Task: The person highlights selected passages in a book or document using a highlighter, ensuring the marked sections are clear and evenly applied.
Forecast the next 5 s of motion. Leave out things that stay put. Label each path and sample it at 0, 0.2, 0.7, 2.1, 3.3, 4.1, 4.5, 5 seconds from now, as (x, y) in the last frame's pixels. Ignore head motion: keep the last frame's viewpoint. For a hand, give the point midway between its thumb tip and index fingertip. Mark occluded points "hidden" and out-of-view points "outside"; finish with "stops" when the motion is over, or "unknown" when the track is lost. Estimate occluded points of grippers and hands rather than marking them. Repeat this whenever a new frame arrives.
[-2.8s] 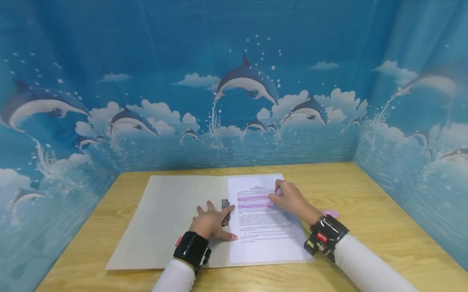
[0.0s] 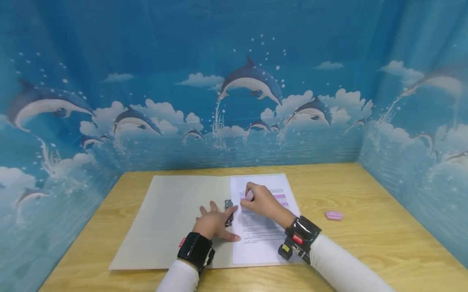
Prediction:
pink highlighter: (249, 196) (249, 197) (245, 198) (247, 197) (252, 197) (257, 196) (258, 196) (261, 196)
right hand: (243, 200) (243, 200) (240, 202) (241, 203) (247, 203) (252, 201) (253, 202) (256, 201)

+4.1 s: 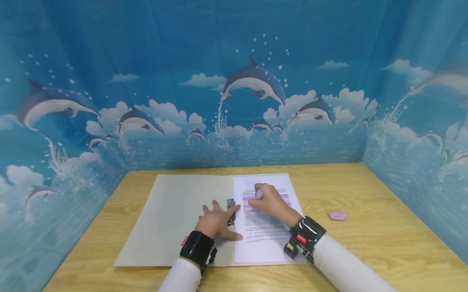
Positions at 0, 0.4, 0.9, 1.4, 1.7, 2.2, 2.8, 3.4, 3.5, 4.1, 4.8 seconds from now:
pink highlighter: (259, 195) (260, 196) (263, 196) (264, 195) (264, 195) (266, 195) (270, 195) (278, 195) (280, 195) (289, 195) (298, 195)
right hand: (254, 201) (255, 201) (258, 201) (259, 201) (259, 201) (261, 201) (265, 201) (273, 201) (275, 201) (285, 201) (291, 201)

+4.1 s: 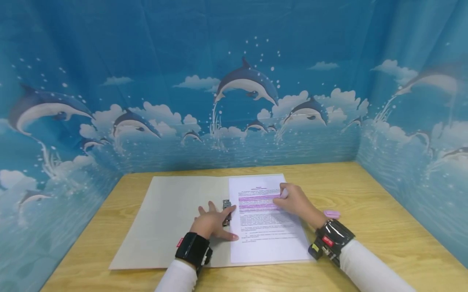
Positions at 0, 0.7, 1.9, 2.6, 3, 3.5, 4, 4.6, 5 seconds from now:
pink highlighter: (284, 194) (293, 194) (246, 195) (242, 196) (244, 195) (244, 195) (245, 196) (249, 196) (252, 196)
right hand: (279, 200) (285, 200) (239, 203) (236, 203) (240, 202) (238, 202) (239, 203) (244, 202) (248, 202)

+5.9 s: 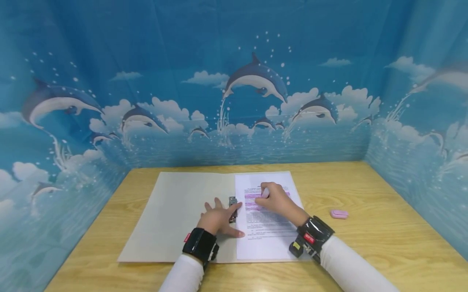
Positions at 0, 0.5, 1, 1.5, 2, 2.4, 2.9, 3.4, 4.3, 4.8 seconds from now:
pink highlighter: (265, 194) (269, 194) (273, 193) (279, 193) (286, 193) (292, 193) (299, 193) (302, 193) (253, 193) (251, 194)
right hand: (260, 200) (263, 200) (269, 199) (274, 199) (281, 199) (286, 200) (293, 200) (297, 199) (247, 199) (244, 201)

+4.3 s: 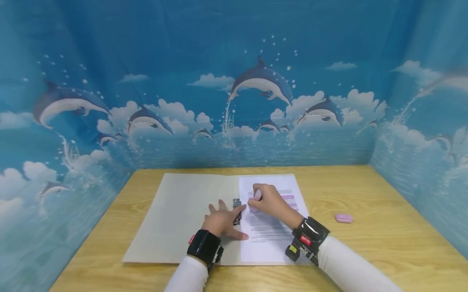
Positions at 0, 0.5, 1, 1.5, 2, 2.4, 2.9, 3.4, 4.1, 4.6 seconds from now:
pink highlighter: (257, 195) (255, 196) (256, 197) (261, 197) (262, 197) (263, 204) (263, 210) (263, 211) (268, 211) (272, 211)
right hand: (252, 201) (249, 203) (250, 204) (255, 203) (256, 203) (256, 210) (256, 217) (257, 217) (262, 217) (267, 217)

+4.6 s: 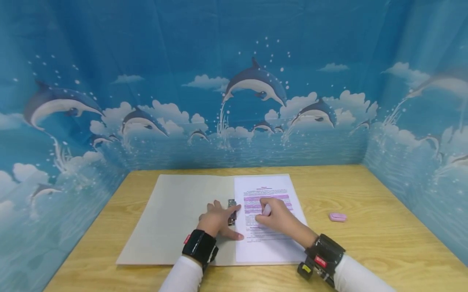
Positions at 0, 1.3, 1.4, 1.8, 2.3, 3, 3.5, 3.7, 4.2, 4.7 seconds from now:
pink highlighter: (266, 211) (278, 211) (280, 211) (284, 210) (288, 210) (295, 210) (299, 210) (301, 210) (304, 209) (306, 209)
right hand: (262, 217) (274, 217) (275, 217) (279, 216) (284, 216) (290, 216) (293, 218) (295, 217) (299, 219) (300, 217)

